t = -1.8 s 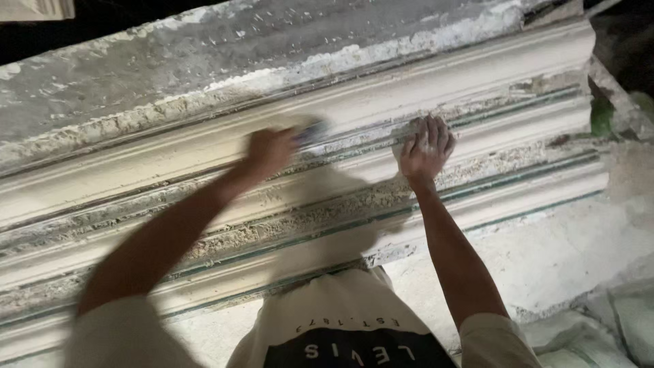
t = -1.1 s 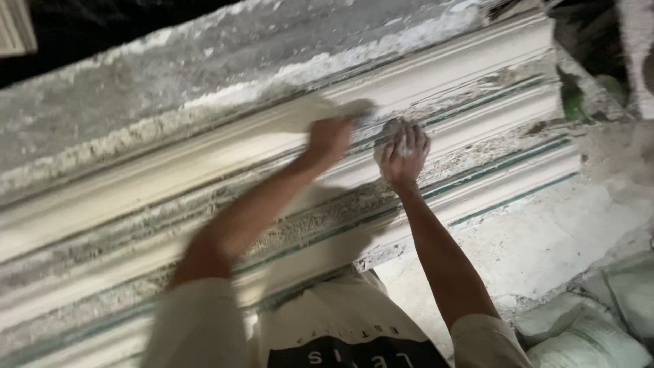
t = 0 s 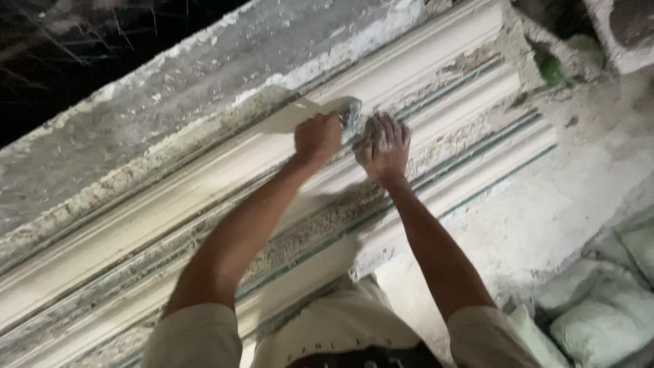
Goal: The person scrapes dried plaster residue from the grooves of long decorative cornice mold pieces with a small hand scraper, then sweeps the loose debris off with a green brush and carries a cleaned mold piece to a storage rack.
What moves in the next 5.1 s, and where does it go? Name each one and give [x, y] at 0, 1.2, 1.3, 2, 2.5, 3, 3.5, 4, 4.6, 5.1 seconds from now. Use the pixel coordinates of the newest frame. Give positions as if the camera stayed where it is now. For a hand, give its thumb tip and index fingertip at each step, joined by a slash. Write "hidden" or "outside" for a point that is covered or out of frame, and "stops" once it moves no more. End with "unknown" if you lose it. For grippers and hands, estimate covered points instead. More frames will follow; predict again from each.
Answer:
small metal hand scraper: [346, 116] [366, 109] [357, 116] [367, 109] [448, 67] [469, 72] [296, 233] outside outside outside
left hand: [332, 129]/[333, 130] [349, 123]/[346, 122] [352, 126]/[352, 122] [356, 125]/[364, 117] [454, 72]/[451, 71] [474, 85]/[465, 90] [312, 238]/[292, 228] outside outside outside
right hand: [362, 133]/[373, 107] [370, 136]/[389, 115] [369, 137]/[387, 116] [380, 140]/[395, 114] [491, 98]/[515, 73] [482, 96]/[502, 72] [417, 101]/[419, 90] [243, 294]/[241, 277] outside/[111, 364] outside

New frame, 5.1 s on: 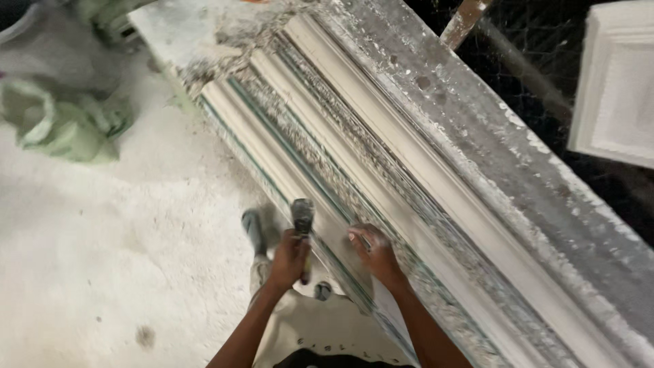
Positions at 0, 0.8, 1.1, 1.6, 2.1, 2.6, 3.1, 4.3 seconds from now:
small metal hand scraper: [302, 229] [316, 134] [328, 157] [336, 135] [330, 127] [274, 58] outside outside
left hand: [307, 242]/[302, 236] [307, 151]/[314, 139] [311, 169]/[323, 157] [318, 143]/[328, 131] [315, 138]/[324, 129] [269, 74]/[266, 64] [272, 11]/outside [286, 101]/[287, 112]
right hand: [354, 237]/[353, 231] [350, 223]/[353, 221] [368, 246]/[378, 244] [372, 245]/[387, 243] [376, 228]/[385, 225] [361, 174]/[360, 179] [399, 122]/[396, 129] [324, 131]/[334, 133]

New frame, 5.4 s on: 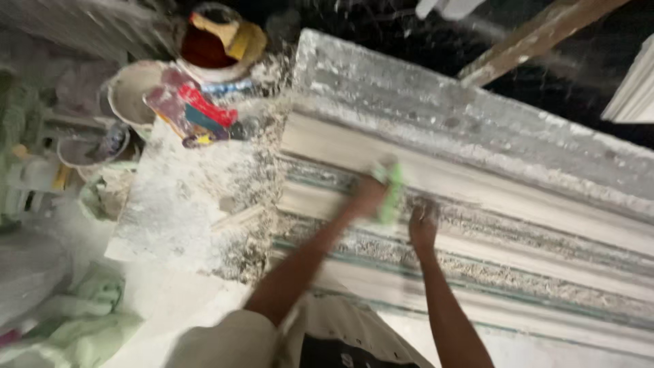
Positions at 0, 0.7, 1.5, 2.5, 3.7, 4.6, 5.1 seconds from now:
green hand brush: [387, 191] [264, 81] [333, 129] [521, 196] [403, 199] [377, 210] [308, 210]
left hand: [394, 193]/[400, 165] [290, 97]/[269, 76] [336, 128]/[330, 116] [516, 177]/[498, 149] [410, 198]/[386, 173] [375, 213]/[363, 182] [325, 219]/[316, 197]
right hand: [416, 200]/[418, 192] [421, 217]/[423, 205] [421, 216]/[426, 202] [508, 228]/[524, 218] [509, 227]/[518, 213] [445, 228]/[451, 213] [366, 241]/[375, 221]

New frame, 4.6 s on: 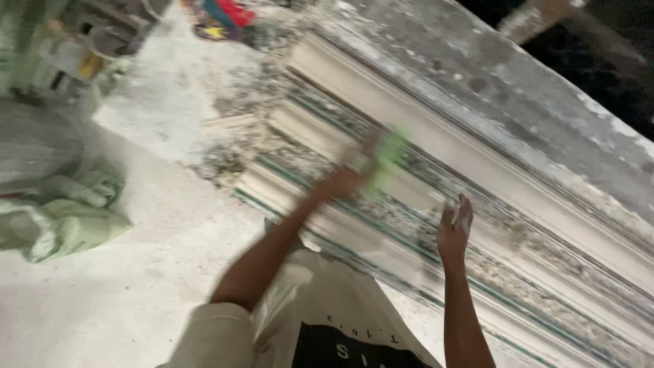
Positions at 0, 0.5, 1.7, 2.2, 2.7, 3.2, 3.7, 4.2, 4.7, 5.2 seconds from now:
green hand brush: [381, 163] [311, 147] [376, 225] [222, 175] [209, 214] [393, 289] [336, 197] [304, 143] [405, 217] [325, 221]
broken white plaster strip: hidden hidden hidden [397, 205] [397, 205] [397, 205] [397, 205] [397, 205] [397, 205] [470, 254]
left hand: [378, 165]/[375, 130] [326, 161]/[324, 137] [384, 211]/[377, 180] [214, 177]/[223, 163] [212, 205]/[211, 190] [397, 291]/[393, 274] [356, 176]/[342, 151] [317, 153]/[294, 115] [396, 214]/[392, 184] [316, 234]/[302, 202]
right hand: [448, 205]/[460, 193] [361, 195]/[377, 178] [401, 218]/[415, 209] [387, 233]/[401, 223] [402, 253]/[411, 238] [441, 305]/[450, 294] [460, 289]/[472, 275] [494, 270]/[484, 261] [462, 255]/[480, 240] [458, 240]/[476, 234]

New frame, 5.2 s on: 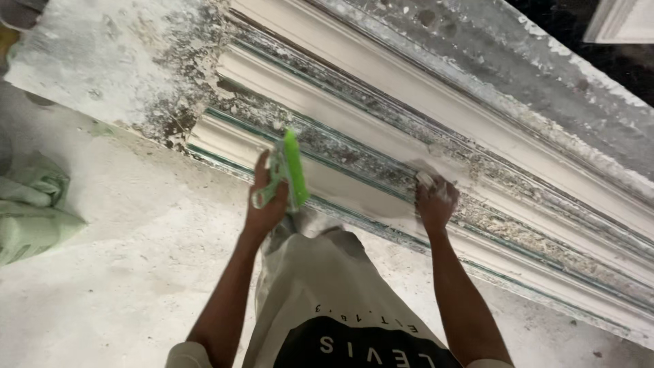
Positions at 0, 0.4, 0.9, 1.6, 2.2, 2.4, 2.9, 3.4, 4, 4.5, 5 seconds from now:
green hand brush: [287, 172] [330, 178] [353, 184] [366, 192] [306, 129] [283, 121] [471, 220] [374, 184] [283, 185] [434, 270] [367, 233]
broken white plaster strip: [431, 184] [431, 149] [409, 173] [414, 179] [462, 207] [557, 217] stops
left hand: [279, 185]/[260, 154] [326, 191]/[310, 156] [351, 192]/[333, 161] [361, 195]/[345, 164] [299, 131]/[276, 107] [273, 123]/[245, 100] [468, 204]/[463, 182] [376, 169]/[359, 153] [285, 180]/[266, 156] [431, 265]/[422, 239] [376, 239]/[348, 221]
right hand: [421, 179]/[437, 171] [436, 135]/[440, 127] [408, 165]/[421, 158] [406, 176]/[410, 169] [471, 209]/[480, 201] [485, 216]/[493, 208] [508, 226]/[508, 209] [533, 258]/[543, 248] [498, 265]/[489, 266] [515, 296]/[497, 283] [507, 297]/[487, 285]

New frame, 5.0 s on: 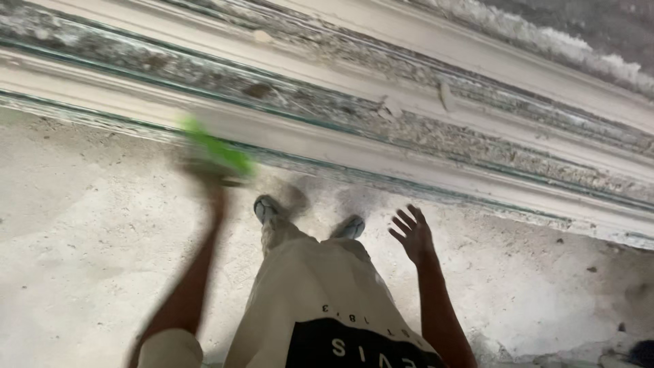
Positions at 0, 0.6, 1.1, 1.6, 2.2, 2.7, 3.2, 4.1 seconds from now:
green hand brush: [215, 153] [264, 123] [371, 129] [422, 151] [361, 98] [266, 21] outside [244, 6]
left hand: [225, 158]/[187, 143] [272, 125]/[237, 101] [360, 130]/[356, 92] [424, 142]/[419, 111] [357, 82]/[346, 55] [274, 5]/outside outside [264, 10]/outside
right hand: [419, 206]/[406, 201] [452, 229]/[448, 235] [455, 216]/[446, 206] [436, 131]/[442, 116] [410, 107]/[417, 84] [430, 90]/[439, 70] [394, 73]/[403, 48] [408, 77]/[425, 53]

